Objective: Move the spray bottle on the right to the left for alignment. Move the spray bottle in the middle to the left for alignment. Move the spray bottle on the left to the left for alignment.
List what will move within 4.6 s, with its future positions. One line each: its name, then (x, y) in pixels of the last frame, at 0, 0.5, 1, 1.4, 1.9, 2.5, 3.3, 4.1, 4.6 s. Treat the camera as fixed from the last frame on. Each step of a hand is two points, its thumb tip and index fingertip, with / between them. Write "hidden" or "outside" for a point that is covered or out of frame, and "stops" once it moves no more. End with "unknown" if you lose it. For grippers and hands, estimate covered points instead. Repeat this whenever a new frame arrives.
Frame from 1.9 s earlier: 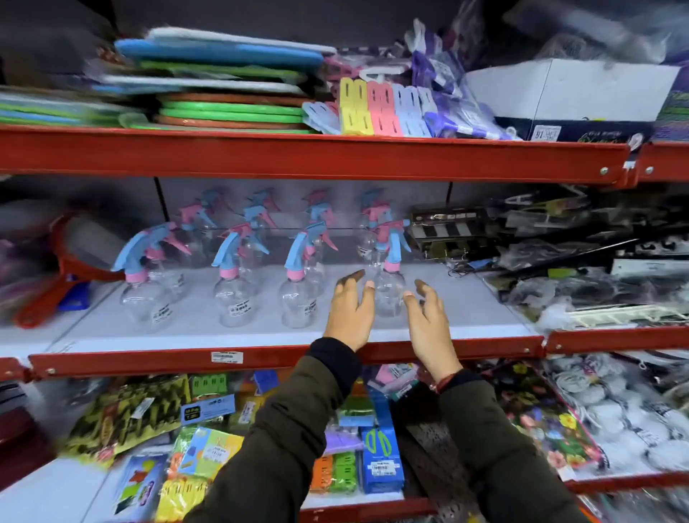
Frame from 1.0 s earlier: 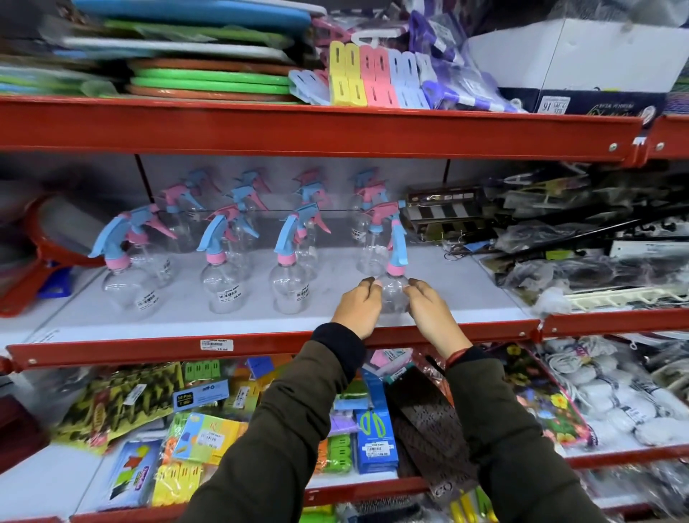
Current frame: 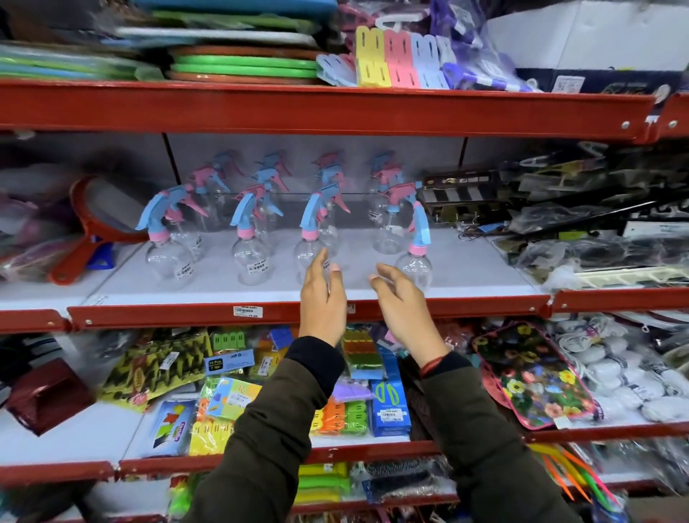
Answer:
clear spray bottle with blue and pink trigger: (310, 246) (310, 245) (320, 259) stops
clear spray bottle with blue and pink trigger: (249, 246) (249, 246) (249, 246) (249, 246) (249, 246) (241, 250) (239, 261) stops
clear spray bottle with blue and pink trigger: (165, 248) (165, 248) (165, 248) (165, 248) (165, 248) (165, 248) (165, 248) (160, 249) (147, 264)
left hand: (335, 266)/(328, 246) (292, 249)/(299, 246) (299, 264)/(310, 266) (291, 267)/(289, 255) (226, 268)/(223, 254) (221, 261)/(225, 252) (188, 274)/(192, 258) (134, 259)/(145, 250) (119, 271)/(125, 259)
right hand: (372, 276)/(375, 263) (322, 252)/(323, 243) (331, 266)/(330, 254) (335, 273)/(342, 258) (265, 278)/(274, 261) (251, 268)/(257, 258) (228, 283)/(233, 262) (165, 268)/(173, 257) (155, 285)/(167, 271)

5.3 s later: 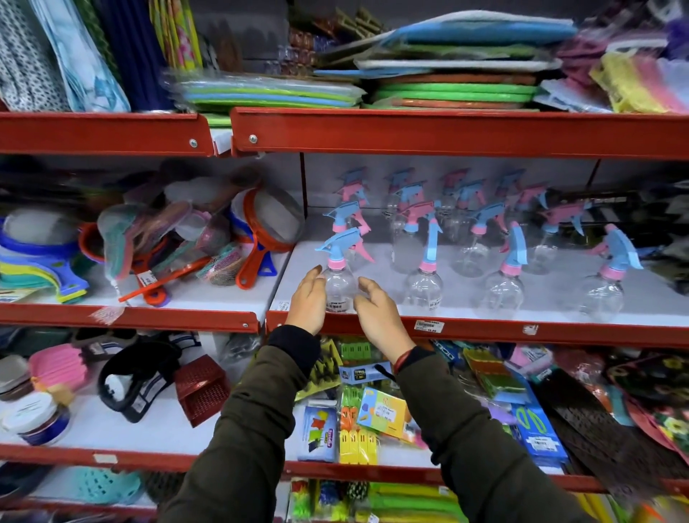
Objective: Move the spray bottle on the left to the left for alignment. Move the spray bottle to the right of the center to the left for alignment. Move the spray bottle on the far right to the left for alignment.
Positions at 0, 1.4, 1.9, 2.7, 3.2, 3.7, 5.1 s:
left hand: (321, 278)/(322, 266) (414, 292)/(403, 274) (421, 282)/(410, 270) (417, 276)/(420, 273) (423, 289)/(414, 273) (512, 303)/(499, 288) (511, 288)/(493, 274)
right hand: (357, 297)/(358, 279) (460, 306)/(459, 282) (453, 304)/(440, 284) (448, 307)/(445, 285) (475, 313)/(468, 289) (560, 317)/(550, 291) (542, 312)/(537, 286)

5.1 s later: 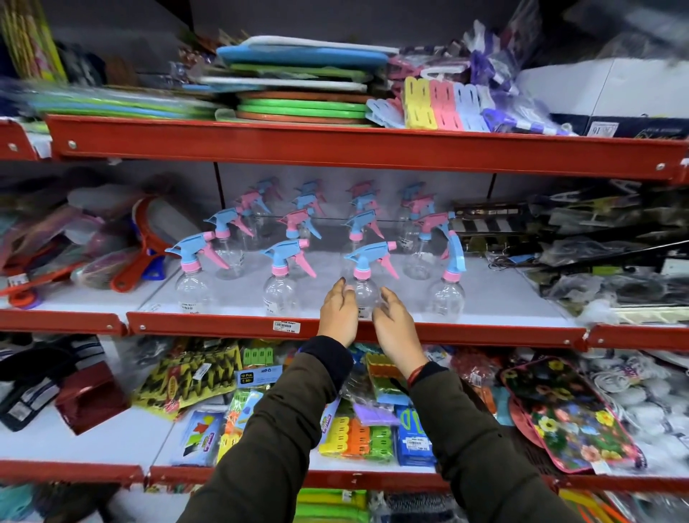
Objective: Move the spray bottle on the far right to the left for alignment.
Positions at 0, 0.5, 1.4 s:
left hand: (349, 288)/(344, 276) (382, 311)/(385, 298) (435, 285)/(428, 277)
right hand: (375, 311)/(382, 287) (425, 330)/(427, 304) (461, 309)/(468, 291)

